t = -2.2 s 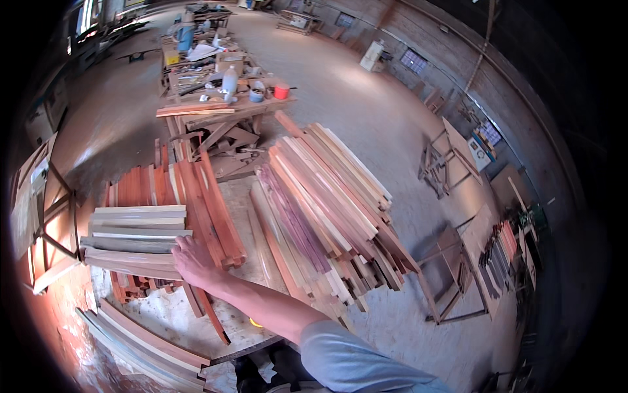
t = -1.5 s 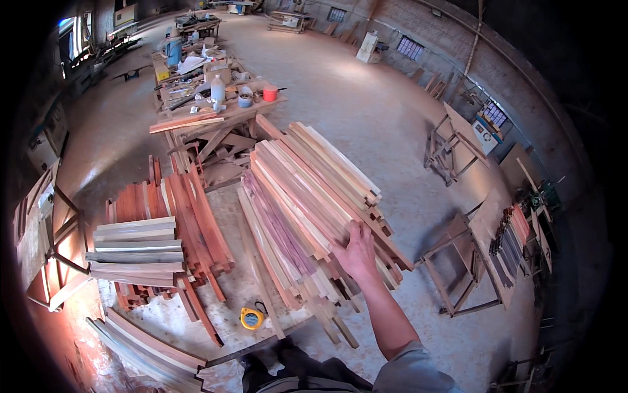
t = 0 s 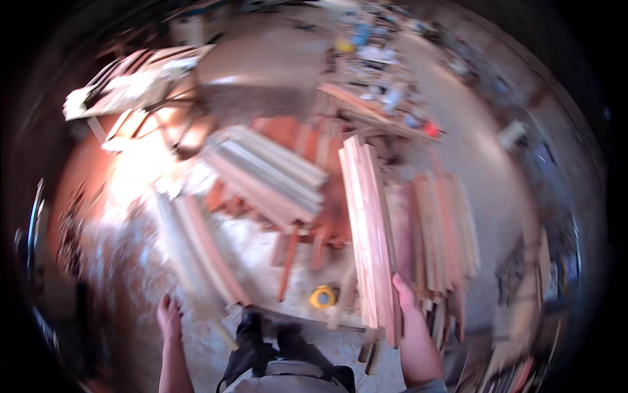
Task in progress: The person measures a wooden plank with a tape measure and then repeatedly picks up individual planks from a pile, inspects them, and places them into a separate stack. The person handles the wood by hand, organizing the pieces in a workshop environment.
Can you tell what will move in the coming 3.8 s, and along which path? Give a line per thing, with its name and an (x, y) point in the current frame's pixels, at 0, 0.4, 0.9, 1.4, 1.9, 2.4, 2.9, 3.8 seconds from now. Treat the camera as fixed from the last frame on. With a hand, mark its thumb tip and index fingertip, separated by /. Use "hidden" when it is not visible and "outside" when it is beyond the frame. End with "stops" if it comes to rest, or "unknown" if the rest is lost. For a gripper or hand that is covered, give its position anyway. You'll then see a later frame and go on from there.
bundle of pale wooden planks: (371, 236) (227, 268) (186, 244) (196, 258) (196, 257) (191, 259) (185, 260) (182, 249)
tan wooden plank: hidden hidden hidden hidden (202, 247) (199, 250) (199, 252) (206, 223)
left hand: (175, 298)/(172, 292) (188, 298)/(184, 292) (192, 286)/(185, 279) (206, 278)/(195, 274) (201, 280)/(193, 274) (201, 281)/(195, 274) (204, 278)/(193, 272) (228, 263)/(225, 252)
right hand: (394, 277)/(378, 268) (267, 290)/(257, 289) (209, 287)/(212, 261) (256, 310)/(260, 310) (241, 311)/(237, 305) (249, 297)/(250, 294) (253, 296)/(244, 306) (249, 280)/(255, 264)

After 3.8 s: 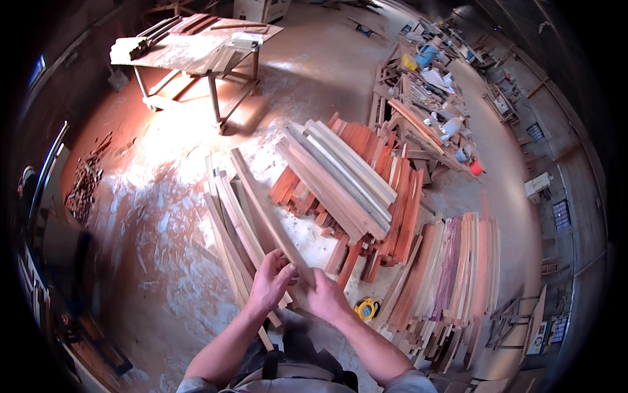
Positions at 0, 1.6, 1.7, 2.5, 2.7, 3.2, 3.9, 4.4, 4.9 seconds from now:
bundle of pale wooden planks: (235, 241) (225, 236) (225, 236) (226, 238) (229, 236) (238, 242) (339, 281) stops
tan wooden plank: (271, 218) (325, 189) (325, 189) (325, 189) (325, 189) (325, 189) hidden hidden hidden
light pinkish wooden plank: hidden (255, 240) (255, 240) (278, 239) (294, 244) (312, 248) hidden hidden hidden
thin light brown wooden plank: hidden hidden hidden hidden hidden (230, 237) (258, 229) (264, 241) (265, 249)
left hand: (291, 265)/(284, 252) (243, 267)/(231, 258) (251, 268)/(241, 261) (252, 275)/(236, 265) (255, 273)/(237, 255) (264, 274)/(249, 254) (260, 272)/(257, 264) (266, 285)/(259, 278) (265, 290)/(261, 289)
right hand: (306, 285)/(313, 269) (279, 292)/(271, 286) (279, 291)/(272, 286) (308, 288)/(298, 294) (327, 285)/(308, 298) (344, 294)/(325, 309) (437, 301)/(446, 290) (471, 306)/(483, 306) (465, 308)/(477, 307)

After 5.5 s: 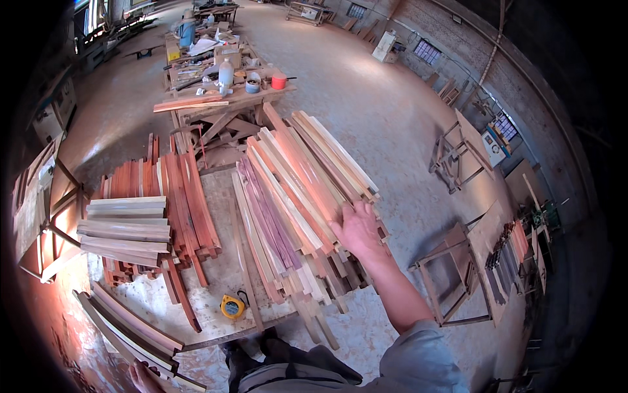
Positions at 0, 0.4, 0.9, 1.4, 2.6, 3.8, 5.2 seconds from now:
thin light brown wooden plank: (113, 339) (116, 341) (119, 361) (129, 377) outside hidden (125, 371)
salmon-colored wooden plank: (312, 179) (303, 177) (296, 176) (191, 212) (109, 237) (120, 232) (120, 232)
long reddish-brown wooden plank: (324, 179) (324, 179) (324, 179) (324, 179) (324, 179) (326, 189) (146, 320)
left hand: (136, 361)/(142, 360) (141, 365)/(148, 364) (142, 376)/(149, 377) (137, 380)/(141, 382) outside (133, 374)/(136, 371) (134, 376)/(137, 375)
right hand: (337, 223)/(349, 204) (331, 223)/(330, 206) (322, 211)/(324, 203) (236, 265)/(230, 259) (151, 241)/(152, 232) (337, 218)/(350, 215) (175, 343)/(179, 325)

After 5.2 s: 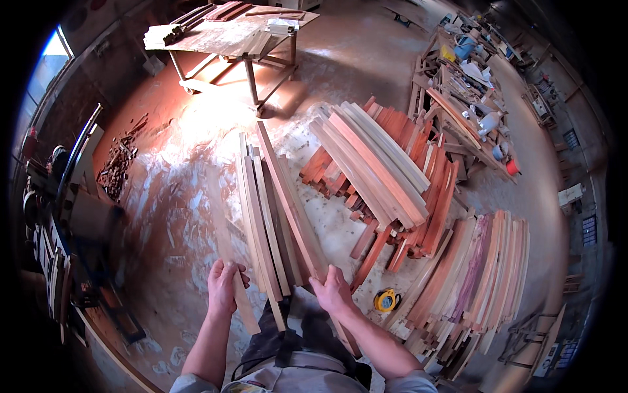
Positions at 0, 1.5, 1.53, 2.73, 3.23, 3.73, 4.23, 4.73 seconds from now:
yellow tape measure: (386, 301) (386, 301) (386, 301) (386, 301) (385, 297) (389, 307) (319, 347) outside
thin light brown wooden plank: (227, 251) (230, 252) (230, 252) (235, 248) (256, 235) (260, 217) (258, 230) (258, 230)
left hand: (233, 264)/(236, 265) (234, 265)/(237, 265) (233, 264)/(237, 265) (240, 260)/(243, 263) (261, 250)/(260, 252) (274, 252)/(254, 235) (316, 339)/(321, 327) (216, 173)/(222, 164)
right hand: (310, 279)/(328, 270) (288, 287)/(301, 284) (288, 288)/(301, 284) (322, 298)/(328, 298) (377, 303)/(393, 289) (392, 303)/(394, 293) (310, 359)/(324, 322) (369, 391)/outside

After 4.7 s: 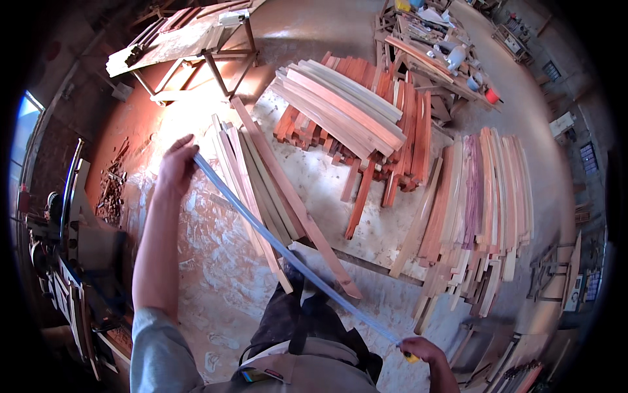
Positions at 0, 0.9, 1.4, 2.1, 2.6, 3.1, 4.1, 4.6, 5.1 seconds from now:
yellow tape measure: (411, 355) (372, 330) (366, 329) (364, 328) (376, 318) (387, 299) (388, 242) stops
long reddish-brown wooden plank: (292, 201) (285, 202) (282, 208) (283, 210) (287, 201) (291, 203) (282, 197) (280, 199) (276, 204)
left hand: (193, 144)/(198, 137) (329, 274)/(327, 272) (332, 280)/(336, 274) (333, 276)/(337, 273) (336, 273)/(340, 271) (336, 271)/(341, 270) (321, 272)/(334, 273) (270, 250)/(249, 235) (263, 243)/(263, 239)
right hand: (400, 347)/(400, 352) (367, 311)/(364, 317) (363, 308)/(363, 314) (362, 307)/(362, 312) (376, 298)/(372, 305) (396, 272)/(389, 277) (332, 287)/(343, 271) (324, 293)/(327, 276) (320, 300)/(325, 285)

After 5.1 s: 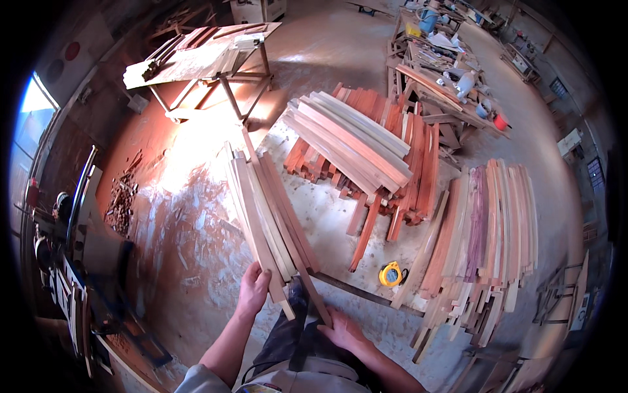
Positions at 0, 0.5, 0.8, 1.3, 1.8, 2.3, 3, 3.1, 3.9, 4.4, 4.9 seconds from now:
thin light brown wooden plank: (257, 231) (266, 162) (283, 148) hidden hidden hidden hidden hidden hidden hidden hidden
pale pink wooden plank: hidden hidden hidden hidden hidden hidden hidden hidden (514, 238) (483, 224) (422, 200)
left hand: (268, 271)/(269, 267) (259, 186)/(262, 189) (279, 153)/(276, 155) (290, 150)/(288, 147) (277, 159)/(274, 146) (225, 254)/(226, 248) (239, 286)/(235, 277) (241, 288)/(235, 279) (251, 288)/(245, 280) (273, 288)/(270, 278) (263, 298)/(261, 290)
right hand: (321, 327)/(327, 313) (346, 323)/(355, 310) (364, 332)/(374, 318) (376, 342)/(388, 336) (416, 329)/(422, 321) (509, 275)/(511, 273) (518, 256)/(521, 255) (519, 256)/(520, 255) (509, 271)/(502, 273) (473, 291)/(472, 285) (445, 254)/(441, 252)

